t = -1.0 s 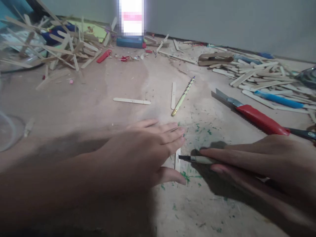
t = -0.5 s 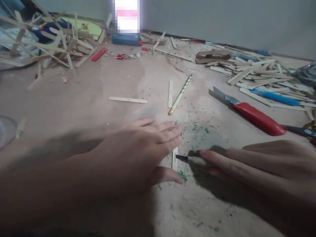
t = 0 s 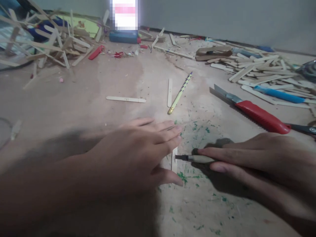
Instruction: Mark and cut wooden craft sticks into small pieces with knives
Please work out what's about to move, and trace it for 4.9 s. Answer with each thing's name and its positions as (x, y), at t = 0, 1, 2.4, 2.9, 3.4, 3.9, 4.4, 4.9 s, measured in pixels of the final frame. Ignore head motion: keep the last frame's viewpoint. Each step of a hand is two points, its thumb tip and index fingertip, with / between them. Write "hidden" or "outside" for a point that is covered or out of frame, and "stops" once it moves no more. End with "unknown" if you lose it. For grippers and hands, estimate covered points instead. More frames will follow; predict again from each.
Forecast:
craft knife with olive-beige handle: (205, 159) (205, 162) (206, 160) (211, 157) (218, 144) (208, 144) (205, 143) (203, 143)
wooden craft stick with pencil marks: (174, 158) (175, 159) (174, 159) (177, 154) (179, 141) (174, 142) stops
left hand: (181, 180)/(183, 140) (180, 182)/(184, 141) (179, 182)/(182, 143) (184, 171)/(180, 149) (163, 137)/(159, 147) (159, 134)/(156, 145) (157, 135)/(152, 148) (157, 134)/(154, 148)
right hand: (216, 165)/(195, 161) (214, 168)/(190, 161) (214, 162)/(190, 158) (216, 160)/(192, 157) (217, 148)/(206, 153) (209, 145)/(194, 143) (206, 145)/(190, 144) (204, 147)/(189, 148)

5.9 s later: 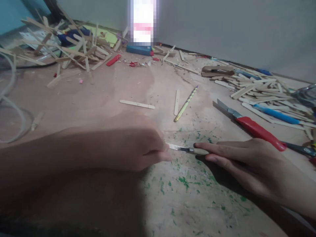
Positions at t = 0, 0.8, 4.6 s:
left hand: (171, 153)/(142, 159) (168, 153)/(141, 157) (165, 151)/(143, 158)
right hand: (210, 157)/(192, 152) (208, 154)/(193, 146) (205, 152)/(191, 143)

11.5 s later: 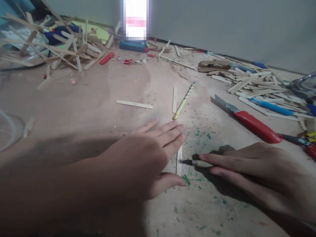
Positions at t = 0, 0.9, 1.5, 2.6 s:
craft knife with olive-beige handle: (207, 164) (211, 161) (212, 162) (213, 158)
wooden craft stick with pencil marks: (179, 160) (179, 159) (179, 159) (186, 152)
left hand: (185, 184)/(184, 139) (183, 181)/(185, 136) (185, 180)/(185, 135) (177, 165)/(173, 165)
right hand: (216, 169)/(192, 161) (216, 166)/(195, 156) (217, 166)/(198, 159) (220, 162)/(199, 156)

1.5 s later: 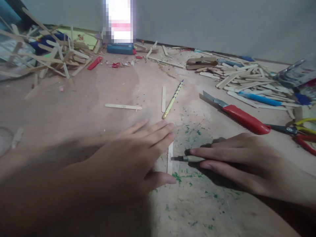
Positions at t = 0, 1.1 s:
wooden craft stick with pencil marks: (170, 159) (175, 151)
left hand: (176, 179)/(175, 135) (166, 165)/(163, 166)

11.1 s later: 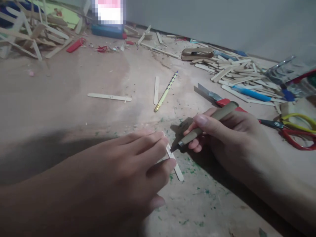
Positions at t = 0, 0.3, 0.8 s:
craft knife with olive-beige handle: (204, 128) (204, 126) (210, 127)
left hand: (166, 195)/(165, 175) (166, 188)/(171, 168) (166, 197)/(176, 162)
right hand: (190, 117)/(191, 134) (192, 117)/(190, 131) (197, 114)/(195, 131)

